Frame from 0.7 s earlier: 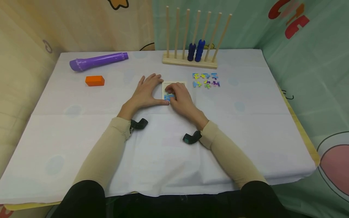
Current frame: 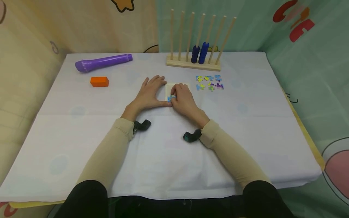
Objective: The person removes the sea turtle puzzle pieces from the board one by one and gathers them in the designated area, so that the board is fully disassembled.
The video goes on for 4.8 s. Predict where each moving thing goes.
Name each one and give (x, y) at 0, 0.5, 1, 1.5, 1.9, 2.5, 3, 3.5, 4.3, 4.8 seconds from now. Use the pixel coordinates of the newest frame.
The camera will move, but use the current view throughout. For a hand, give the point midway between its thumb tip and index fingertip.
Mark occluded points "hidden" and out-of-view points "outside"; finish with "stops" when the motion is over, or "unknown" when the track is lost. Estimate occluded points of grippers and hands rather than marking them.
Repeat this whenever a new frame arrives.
light blue corner puzzle piece: (171, 99) (171, 99) (170, 99) (189, 95) (204, 94) (202, 97) (201, 98) (204, 99) stops
right hand: (172, 96) (172, 95) (170, 94) (191, 90) (206, 90) (204, 92) (203, 92) (201, 95) (176, 98) (176, 101)

